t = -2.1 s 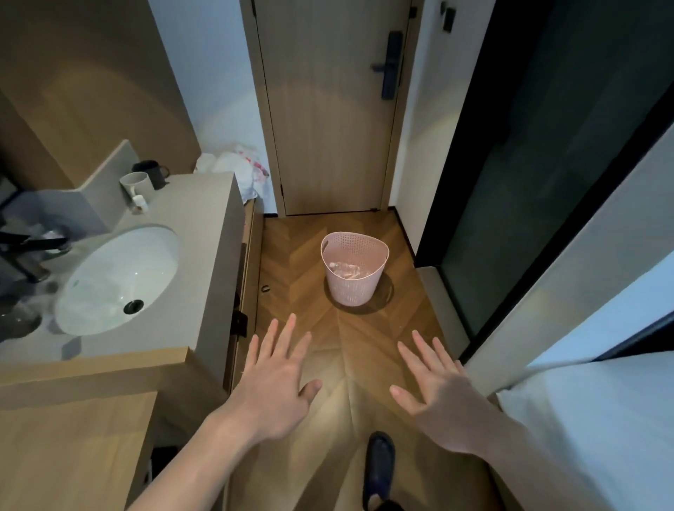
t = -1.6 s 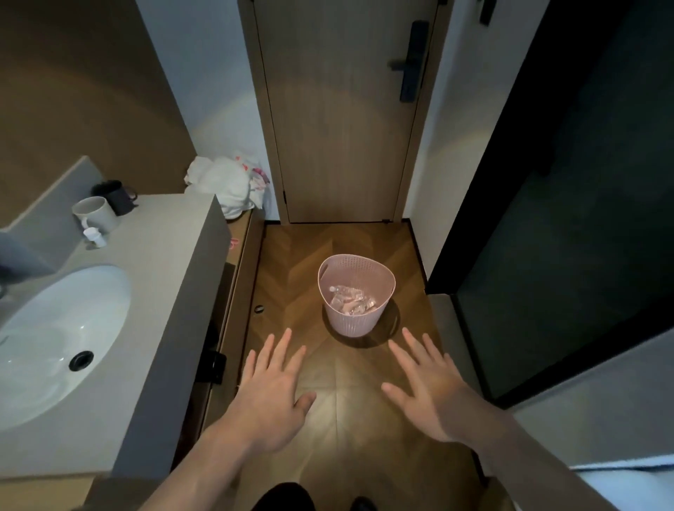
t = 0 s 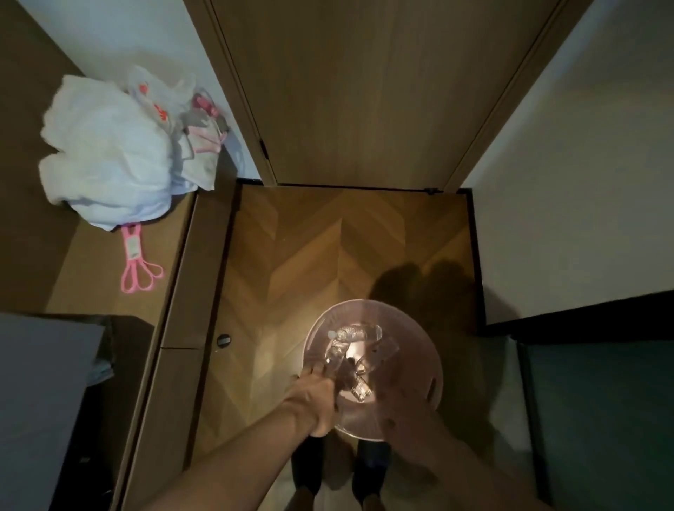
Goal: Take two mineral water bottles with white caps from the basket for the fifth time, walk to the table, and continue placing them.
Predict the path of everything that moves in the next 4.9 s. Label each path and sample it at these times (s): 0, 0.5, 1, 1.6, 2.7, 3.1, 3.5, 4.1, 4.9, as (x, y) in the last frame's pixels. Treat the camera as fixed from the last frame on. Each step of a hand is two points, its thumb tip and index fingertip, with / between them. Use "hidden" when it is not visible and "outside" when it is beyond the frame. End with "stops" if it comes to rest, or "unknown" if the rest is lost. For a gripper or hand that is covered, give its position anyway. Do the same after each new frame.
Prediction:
clear water bottle with white cap: hidden hidden (333, 363) (348, 325) outside hidden hidden hidden hidden
water bottle with green-and-white cap: hidden (372, 355) (373, 350) (384, 363) outside hidden hidden hidden hidden

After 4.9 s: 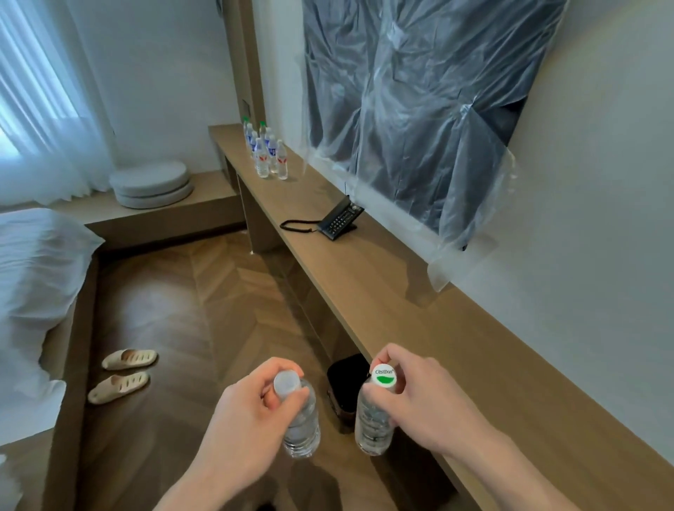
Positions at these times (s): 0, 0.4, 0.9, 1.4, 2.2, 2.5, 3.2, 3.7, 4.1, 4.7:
clear water bottle with white cap: (298, 415) (250, 305) (241, 236) (229, 202) (235, 164) (248, 155) (264, 160) stops
water bottle with green-and-white cap: (377, 412) (312, 310) (293, 239) (276, 196) (270, 170) (276, 161) (282, 166) stops
left hand: (301, 392)/(299, 378) (246, 273)/(245, 268) (239, 204)/(239, 199) (227, 173)/(226, 166) (234, 139)/(234, 138) (247, 133)/(247, 131) (264, 140)/(266, 139) (266, 145)/(269, 145) (261, 139)/(269, 135) (261, 144)/(273, 140)
right hand: (360, 385)/(375, 378) (294, 277)/(306, 275) (278, 210)/(286, 208) (263, 169)/(270, 168) (260, 146)/(265, 147) (268, 143)/(272, 142) (275, 147)/(278, 146) (273, 150)/(276, 150) (269, 143)/(280, 144) (254, 157)/(273, 156)

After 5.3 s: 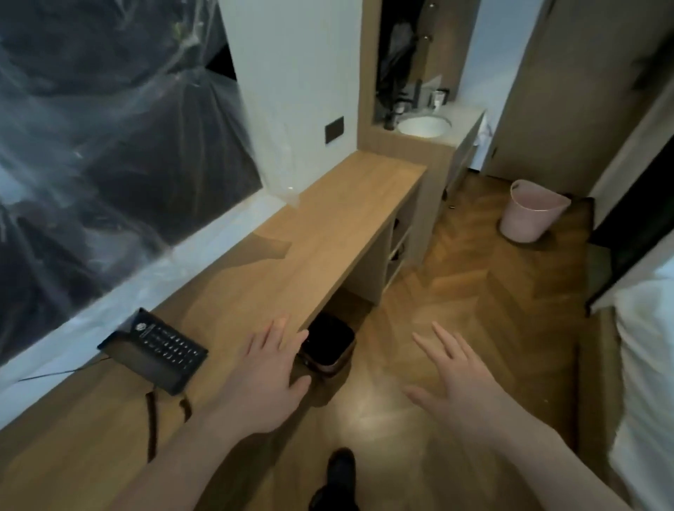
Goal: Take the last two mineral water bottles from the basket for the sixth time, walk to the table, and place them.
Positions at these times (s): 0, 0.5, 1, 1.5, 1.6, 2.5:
left hand: (313, 363)/(306, 315) (398, 254)/(398, 225) (461, 206)/(465, 186) (520, 176)/(519, 154) (522, 171)/(521, 148) (540, 137)/(543, 126)
right hand: (402, 381)/(413, 325) (460, 271)/(471, 244) (508, 224)/(523, 207) (570, 184)/(579, 169) (573, 176)/(581, 160) (574, 143)/(585, 139)

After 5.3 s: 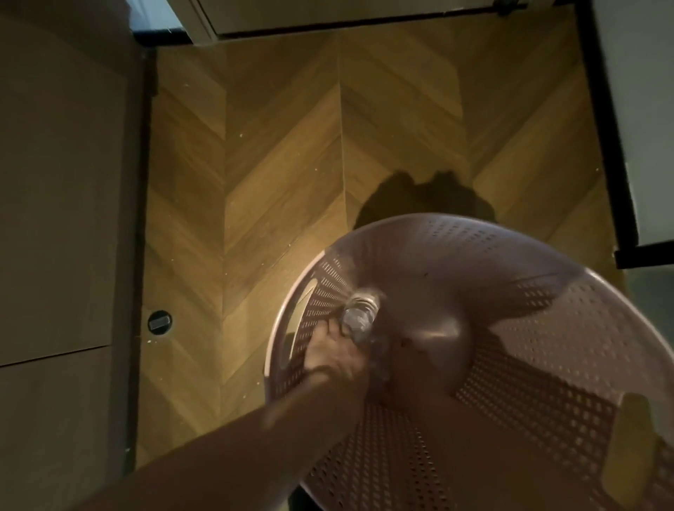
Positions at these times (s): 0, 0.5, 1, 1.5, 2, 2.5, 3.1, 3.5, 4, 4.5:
small clear bottle with white cap: (360, 316) (378, 430) hidden hidden hidden hidden hidden hidden hidden hidden
left hand: (355, 356)/(359, 321) (342, 455)/(360, 394) unknown
right hand: (363, 362)/(382, 342) (435, 449)/(413, 429) unknown

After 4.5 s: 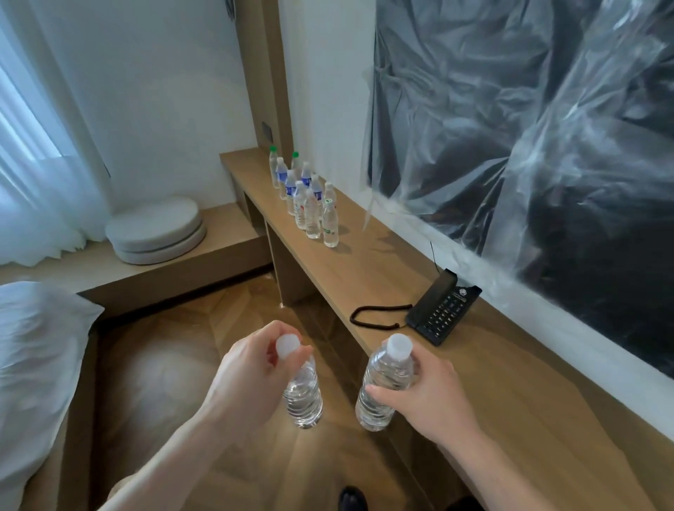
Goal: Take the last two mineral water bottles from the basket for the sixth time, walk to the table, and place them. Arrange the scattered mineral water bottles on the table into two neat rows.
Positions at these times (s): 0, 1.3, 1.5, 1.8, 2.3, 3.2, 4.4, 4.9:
small clear bottle with white cap: (299, 384) (306, 231) (317, 233) (328, 232) (333, 227) stops
wide clear bottle with white cap: (385, 384) (332, 236) (339, 232) (347, 226) (351, 227) stops
water bottle with green cap: (274, 166) (274, 166) (274, 166) (274, 166) (274, 166) (274, 166) (275, 164) (291, 159)
left hand: (307, 346)/(298, 348) (308, 213)/(309, 213) (319, 215)/(320, 215) (329, 216)/(331, 215) (330, 213)/(335, 210) (237, 146)/(241, 143) (272, 149)/(277, 148) (291, 144)/(293, 143)
right hand: (367, 392)/(381, 361) (318, 235)/(330, 221) (327, 232)/(338, 216) (337, 224)/(346, 213) (340, 223)/(353, 213) (272, 156)/(266, 142) (291, 156)/(297, 151) (299, 155)/(304, 154)

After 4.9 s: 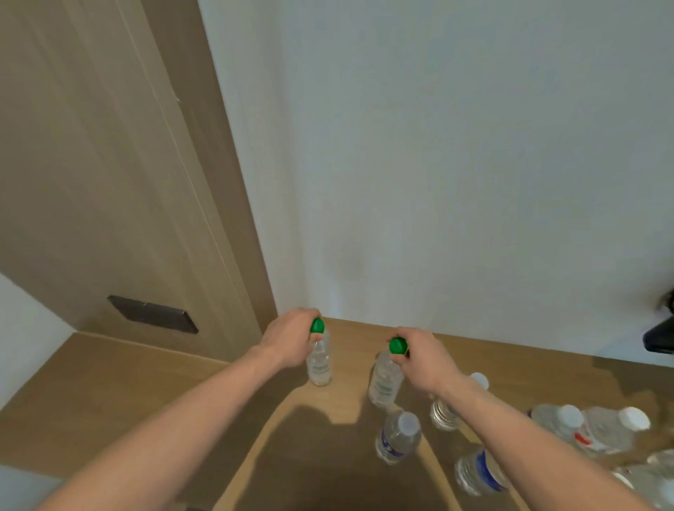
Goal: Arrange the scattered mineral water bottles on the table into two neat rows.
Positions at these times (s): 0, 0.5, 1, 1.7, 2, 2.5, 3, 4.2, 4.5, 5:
water bottle with green cap: (318, 354) (321, 311) (325, 306) (319, 300) stops
water bottle with green cap: (388, 374) (361, 318) (348, 311) (343, 299) stops
water bottle with blue label: (398, 437) (398, 437) (398, 437) (398, 437) (398, 437) (398, 437) (401, 434) (382, 315) stops
water bottle with blue label: (453, 407) (453, 407) (453, 407) (453, 407) (453, 407) (453, 407) (460, 403) (414, 319) (399, 320) (401, 316)
left hand: (320, 332)/(316, 325) (319, 291)/(321, 282) (320, 286)/(324, 274) (351, 351)/(359, 331) (395, 402)/(403, 380) (410, 428)/(413, 408) (417, 421)/(414, 403) (378, 300)/(390, 287) (371, 298)/(385, 282) (379, 302)/(390, 285)
right hand: (392, 356)/(389, 339) (370, 302)/(361, 288) (358, 292)/(346, 280) (446, 355)/(434, 327) (515, 417)/(505, 388) (543, 462)/(524, 429) (489, 402)/(475, 362) (425, 299)/(424, 290) (409, 298)/(409, 290) (416, 306)/(414, 277)

